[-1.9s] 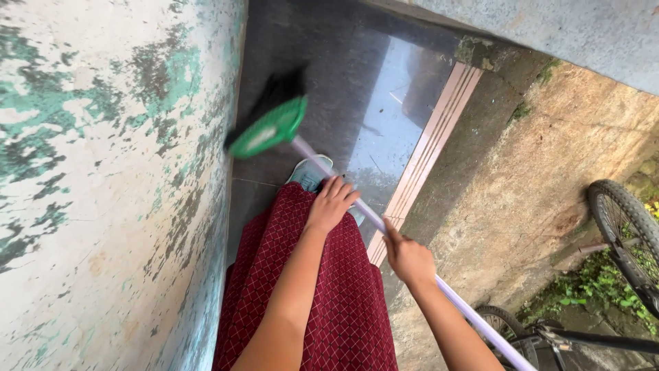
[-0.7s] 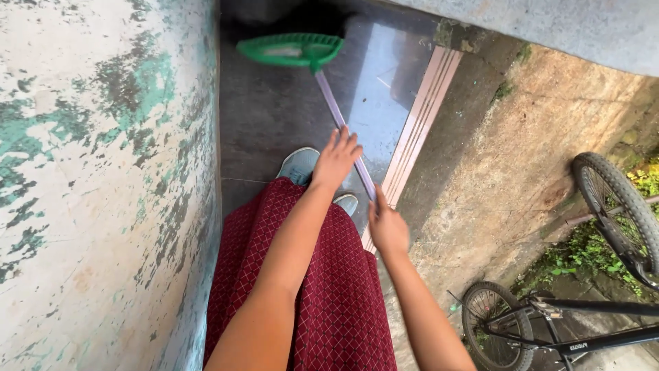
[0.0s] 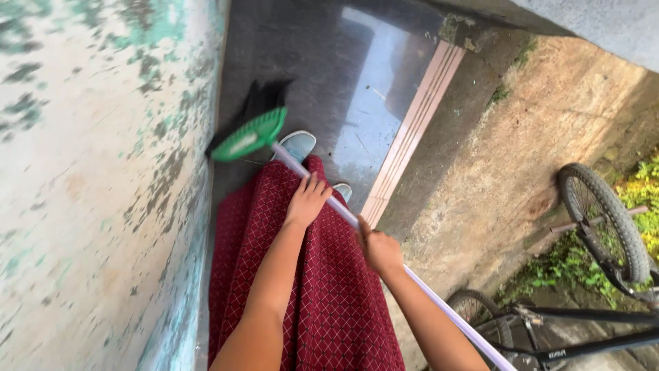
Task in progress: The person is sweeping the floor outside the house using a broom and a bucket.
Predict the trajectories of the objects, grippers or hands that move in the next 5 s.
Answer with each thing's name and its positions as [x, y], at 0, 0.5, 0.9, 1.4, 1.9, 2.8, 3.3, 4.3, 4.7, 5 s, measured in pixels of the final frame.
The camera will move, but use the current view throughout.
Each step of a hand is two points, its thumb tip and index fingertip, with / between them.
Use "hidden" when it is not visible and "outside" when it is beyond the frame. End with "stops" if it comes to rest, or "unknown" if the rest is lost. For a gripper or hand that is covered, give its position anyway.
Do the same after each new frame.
green broom with lilac handle: [306, 175] [357, 103] [317, 160] [369, 103] [387, 94] [330, 211] [351, 88] [318, 149] [323, 165] [344, 118]
left hand: [321, 196]/[328, 186] [339, 135]/[353, 115] [337, 182]/[348, 168] [379, 135]/[380, 131] [388, 80]/[382, 85] [320, 202]/[319, 201] [365, 124]/[366, 116] [340, 182]/[341, 172] [352, 205]/[352, 192] [350, 145]/[354, 139]
right hand: [356, 233]/[360, 216] [367, 151]/[378, 138] [378, 222]/[368, 197] [379, 183]/[391, 166] [410, 116]/[404, 93] [349, 225]/[346, 213] [365, 158]/[373, 148] [346, 204]/[354, 190] [354, 232]/[360, 218] [342, 175]/[350, 163]

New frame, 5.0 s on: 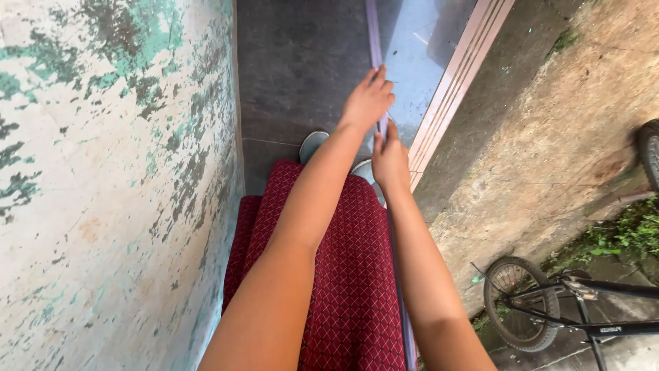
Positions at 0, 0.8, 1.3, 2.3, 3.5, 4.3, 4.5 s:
green broom with lilac handle: [378, 67] [355, 134] [318, 197] [338, 79] [331, 77] [324, 222] [321, 236]
left hand: [384, 99]/[387, 92] [350, 129]/[351, 120] [319, 195]/[315, 189] [351, 108]/[352, 103] [348, 102]/[344, 92] [322, 205]/[312, 208] [318, 218]/[309, 221]
right hand: [376, 134]/[385, 119] [361, 153]/[366, 130] [337, 210]/[330, 193] [364, 154]/[366, 148] [356, 137]/[358, 133] [334, 239]/[339, 225] [338, 250]/[336, 234]

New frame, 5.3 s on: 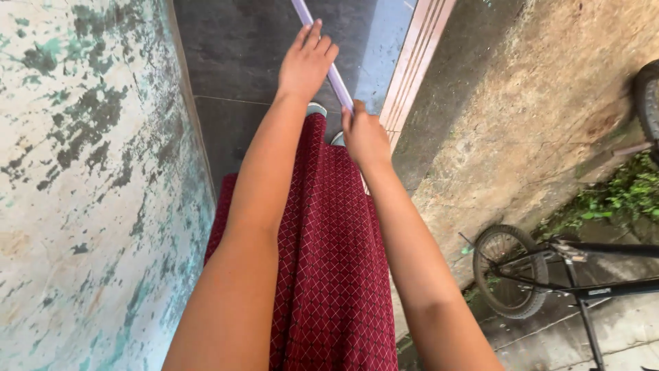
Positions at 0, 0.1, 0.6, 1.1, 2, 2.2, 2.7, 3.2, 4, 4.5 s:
green broom with lilac handle: [324, 57] [316, 57] [319, 128] [342, 25] [357, 122] [375, 87] [391, 148] [366, 227] [387, 185] [375, 181]
left hand: [326, 57]/[330, 48] [323, 62]/[326, 54] [342, 163]/[348, 153] [337, 41]/[347, 24] [357, 171]/[363, 162] [369, 132]/[375, 124] [384, 133]/[390, 124] [350, 257]/[355, 249] [375, 178]/[390, 169] [364, 181]/[379, 177]
right hand: [345, 107]/[354, 105] [339, 112]/[347, 115] [365, 198]/[370, 196] [349, 99]/[362, 69] [373, 207]/[380, 195] [382, 174]/[390, 159] [395, 177]/[404, 164] [367, 296]/[370, 282] [381, 240]/[384, 228] [374, 236]/[377, 234]

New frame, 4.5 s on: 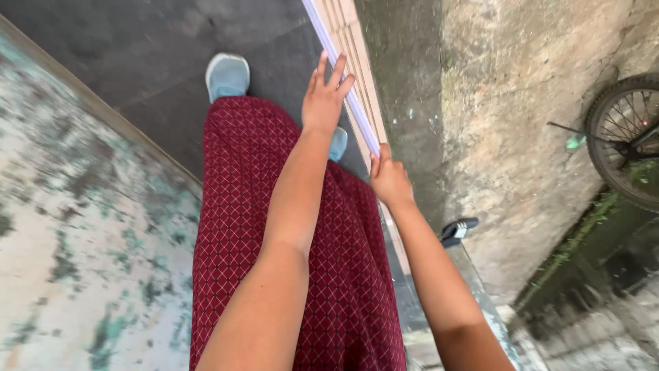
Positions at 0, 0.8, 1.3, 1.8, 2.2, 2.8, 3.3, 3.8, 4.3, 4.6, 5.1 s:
green broom with lilac handle: [342, 80] [353, 103] [329, 80] [327, 85] [315, 95] [311, 130] [304, 121] [363, 99] [253, 82] [324, 97] [367, 78]
left hand: [333, 88]/[351, 73] [349, 115]/[359, 94] [310, 45]/[315, 33] [303, 65]/[298, 54] [316, 91]/[309, 90] [304, 122]/[304, 133] [289, 116]/[288, 123] [352, 94]/[353, 97] [227, 74]/[227, 78] [296, 88]/[298, 83] [353, 75]/[350, 68]
right hand: [373, 154]/[379, 150] [383, 169]/[388, 169] [326, 92]/[331, 84] [339, 110]/[339, 88] [342, 87]/[339, 81] [314, 119]/[337, 112] [303, 105]/[328, 106] [430, 68]/[441, 100] [248, 55]/[279, 69] [342, 86]/[364, 103] [452, 50]/[474, 88]

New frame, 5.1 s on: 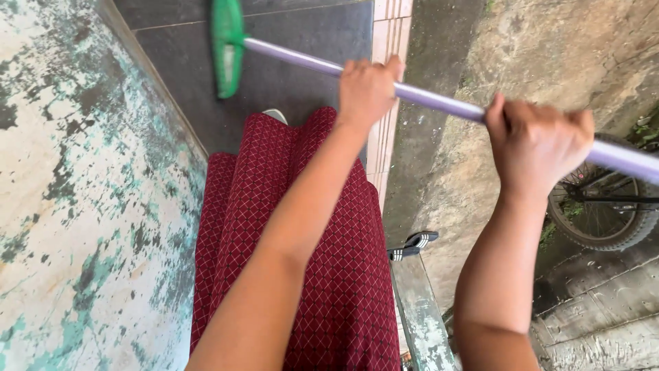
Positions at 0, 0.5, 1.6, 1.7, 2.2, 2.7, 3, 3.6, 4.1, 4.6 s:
green broom with lilac handle: [412, 94] [306, 94] [293, 82] [312, 83] [464, 123] [396, 58] outside [415, 104] [349, 159] [373, 166]
left hand: [392, 87]/[391, 79] [275, 80]/[273, 83] [278, 73]/[275, 58] [289, 73]/[288, 67] [445, 104]/[444, 108] [349, 43]/[366, 13] [299, 17]/outside [395, 82]/[422, 67] [339, 203]/[364, 201] [363, 157]/[377, 148]
right hand: [510, 96]/[515, 136] [323, 78]/[347, 92] [336, 87]/[317, 65] [350, 97]/[328, 75] [508, 160]/[513, 144] [415, 82]/[437, 82] [365, 16]/[382, 12] [419, 124]/[429, 117] [358, 239]/[365, 235] [381, 210]/[390, 209]

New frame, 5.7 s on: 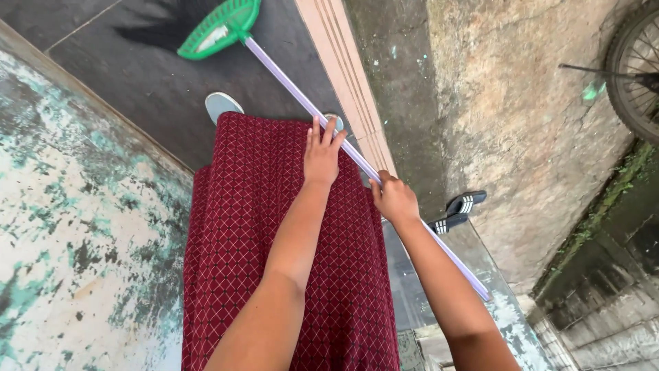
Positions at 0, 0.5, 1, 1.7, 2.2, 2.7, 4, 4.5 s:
green broom with lilac handle: [329, 127] [325, 122] [326, 87] [337, 93] outside outside [323, 129] [353, 132]
left hand: [330, 153]/[344, 133] [351, 146]/[357, 134] [279, 66]/[288, 37] [351, 119]/[368, 95] [291, 111]/[282, 77] [267, 123]/[253, 95] [301, 129]/[303, 130] [357, 136]/[342, 117]
right hand: [372, 181]/[380, 178] [397, 188]/[404, 183] [327, 103]/[332, 81] [404, 145]/[404, 128] outside outside [347, 119]/[328, 119] [392, 138]/[391, 122]

